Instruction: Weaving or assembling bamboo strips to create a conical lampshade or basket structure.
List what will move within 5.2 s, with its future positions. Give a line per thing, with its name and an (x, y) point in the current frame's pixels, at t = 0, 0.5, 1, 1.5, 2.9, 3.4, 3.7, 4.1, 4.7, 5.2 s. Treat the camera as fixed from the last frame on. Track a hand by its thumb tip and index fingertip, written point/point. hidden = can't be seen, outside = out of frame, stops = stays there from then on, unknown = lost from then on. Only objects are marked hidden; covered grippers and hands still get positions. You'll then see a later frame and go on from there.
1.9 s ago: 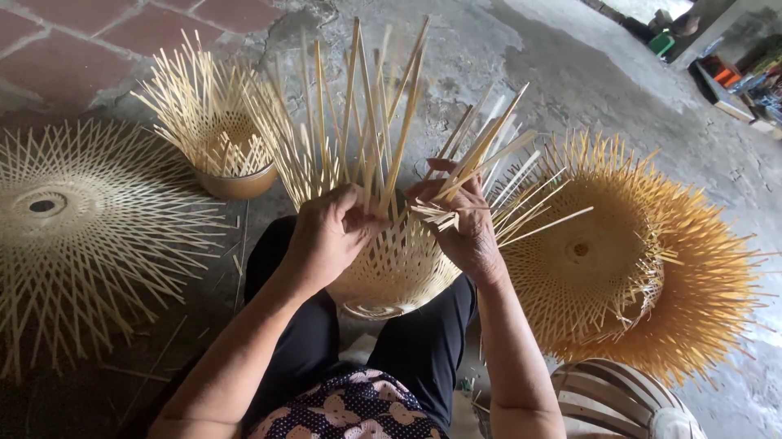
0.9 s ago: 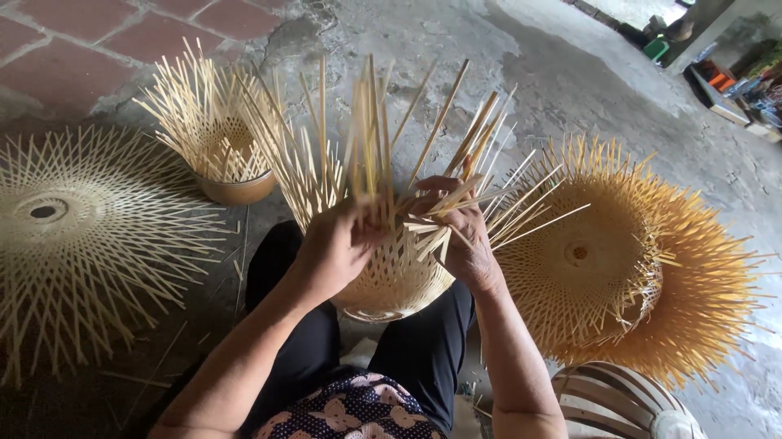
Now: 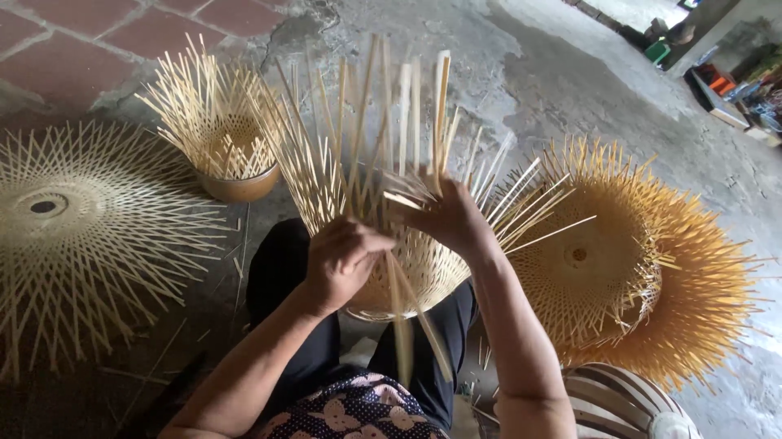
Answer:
left hand: (386, 239)/(383, 245) (371, 227)/(364, 208) (395, 240)/(388, 207) (400, 237)/(394, 234) (393, 230)/(397, 200) (395, 226)/(397, 231) (400, 222)/(404, 201) (412, 227)/(410, 225) (411, 237)/(411, 210) (418, 230)/(422, 209)
right hand: (403, 212)/(413, 183) (406, 206)/(402, 204) (443, 229)/(447, 219) (434, 213)/(430, 200) (410, 231)/(419, 218) (413, 220)/(419, 206) (414, 233)/(413, 221) (491, 202)/(455, 207) (451, 237)/(452, 232) (441, 229)/(444, 220)

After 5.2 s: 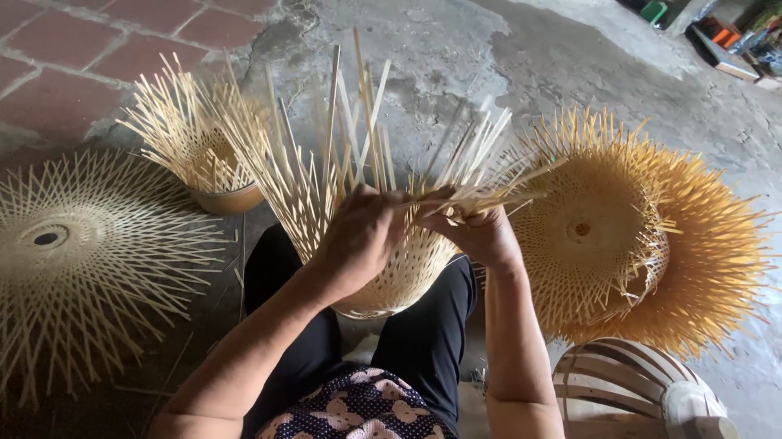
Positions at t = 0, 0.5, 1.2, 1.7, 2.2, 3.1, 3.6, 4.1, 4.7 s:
partly woven pale bamboo basket with long loose strips: (389, 240) (396, 240) (396, 241) (397, 241) (402, 227) (389, 236) (392, 231) (392, 237) (391, 237)
left hand: (404, 225)/(404, 204) (404, 222)/(411, 216) (405, 226)/(408, 221) (418, 232)/(417, 231) (383, 210)/(379, 176) (397, 224)/(391, 200) (385, 208)/(394, 203) (386, 216)/(393, 210) (399, 227)/(401, 218)
right hand: (427, 222)/(428, 213) (528, 217)/(502, 159) (421, 238)/(434, 229) (441, 234)/(442, 221) (441, 209)/(430, 191) (435, 211)/(433, 207) (512, 251)/(466, 192) (422, 227)/(423, 198) (423, 222)/(424, 200)

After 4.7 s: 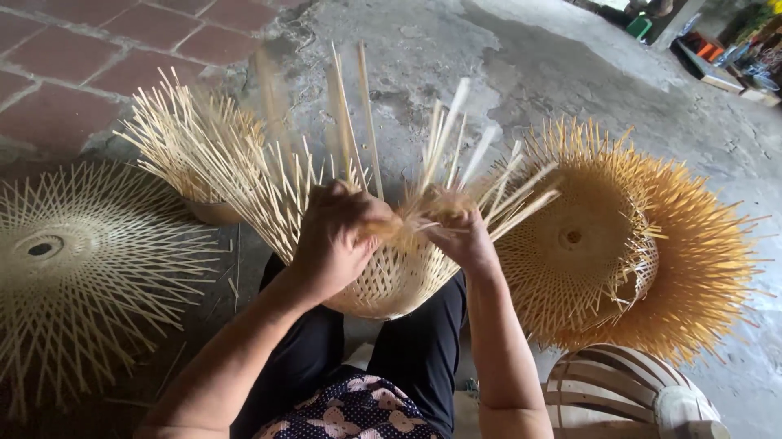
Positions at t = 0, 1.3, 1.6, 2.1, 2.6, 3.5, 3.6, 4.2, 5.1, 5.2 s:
partly woven pale bamboo basket with long loose strips: (386, 241) (385, 243) (385, 243) (386, 245) (388, 241) (376, 240) (370, 236) (343, 242) (350, 244) (353, 243)
left hand: (393, 231)/(395, 222) (401, 238)/(401, 217) (404, 230)/(412, 226) (403, 235)/(408, 195) (413, 227)/(416, 227) (374, 217)/(375, 214) (362, 206)/(354, 207) (345, 225)/(332, 177) (354, 226)/(350, 224) (351, 221)/(350, 231)
right hand: (418, 226)/(419, 205) (419, 230)/(422, 227) (449, 221)/(440, 216) (423, 228)/(437, 208) (464, 214)/(456, 189) (428, 214)/(413, 201) (417, 213)/(403, 192) (346, 230)/(356, 221) (370, 223)/(384, 217) (371, 217)/(378, 200)

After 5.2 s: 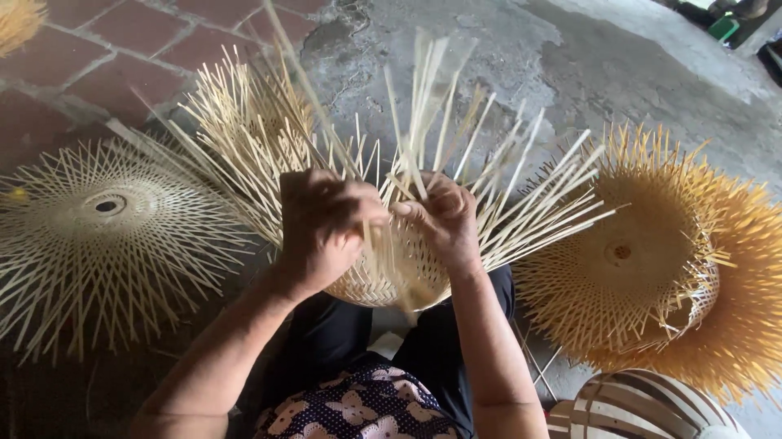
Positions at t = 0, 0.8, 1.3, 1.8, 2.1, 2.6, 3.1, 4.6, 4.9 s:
partly woven pale bamboo basket with long loose strips: (381, 233) (386, 238) (395, 228) (397, 230) (395, 226) (389, 228) (389, 229) (415, 236) (414, 238)
left hand: (381, 210)/(379, 221) (397, 219)/(395, 215) (404, 201)/(402, 204) (395, 205)/(365, 167) (366, 188)/(375, 180) (390, 208)/(382, 167) (402, 209)/(399, 173) (412, 217)/(423, 209) (417, 222)/(424, 215)
right hand: (402, 207)/(410, 191) (431, 189)/(436, 154) (457, 222)/(471, 204) (433, 203)/(440, 192) (439, 200)/(443, 175) (410, 215)/(412, 201) (419, 209)/(426, 197) (476, 234)/(485, 198) (442, 232)/(443, 212)

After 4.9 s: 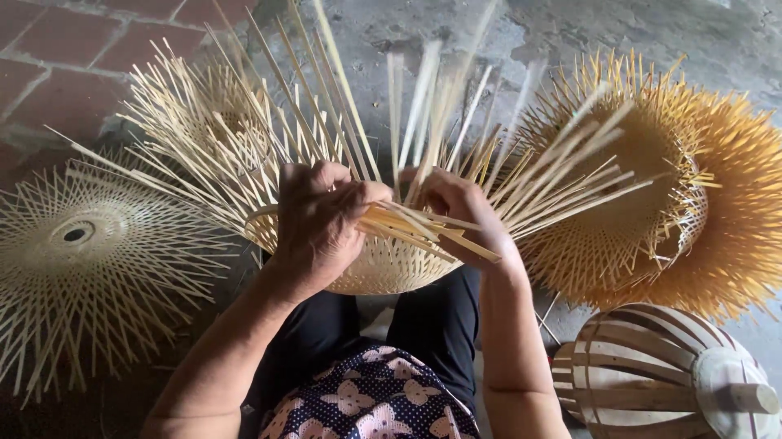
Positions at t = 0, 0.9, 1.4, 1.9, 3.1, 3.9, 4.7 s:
left hand: (384, 205)/(386, 199) (387, 214)/(387, 204) (385, 201)/(382, 163) (394, 220)/(395, 180) (393, 224)/(390, 187) (394, 222)/(391, 200) (377, 211)/(376, 185)
right hand: (413, 212)/(412, 191) (404, 214)/(406, 207) (409, 214)/(419, 205) (418, 212)/(420, 207) (413, 219)/(428, 200) (430, 195)/(422, 182) (409, 205)/(412, 194)

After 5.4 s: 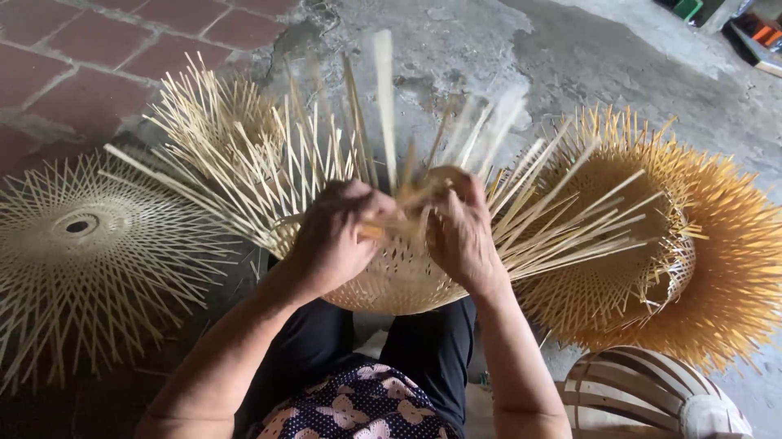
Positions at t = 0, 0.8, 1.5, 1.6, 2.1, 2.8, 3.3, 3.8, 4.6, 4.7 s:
partly woven pale bamboo basket with long loose strips: (391, 240) (387, 242) (381, 240) (383, 241) (382, 240) (379, 241) (378, 245) (381, 246) (378, 244) (374, 244)
left hand: (389, 232)/(392, 215) (389, 236)/(386, 199) (394, 234)/(382, 203) (388, 232)/(388, 217) (392, 225)/(380, 212) (383, 230)/(375, 214) (392, 232)/(379, 196) (388, 235)/(388, 239) (381, 227)/(369, 207) (377, 231)/(369, 204)
right hand: (418, 211)/(420, 208) (416, 221)/(414, 213) (411, 216)/(414, 215) (397, 220)/(409, 210) (408, 224)/(409, 211) (407, 216)/(407, 203) (410, 214)/(412, 201) (410, 197)/(402, 174) (392, 215)/(398, 207) (388, 223)/(387, 201)

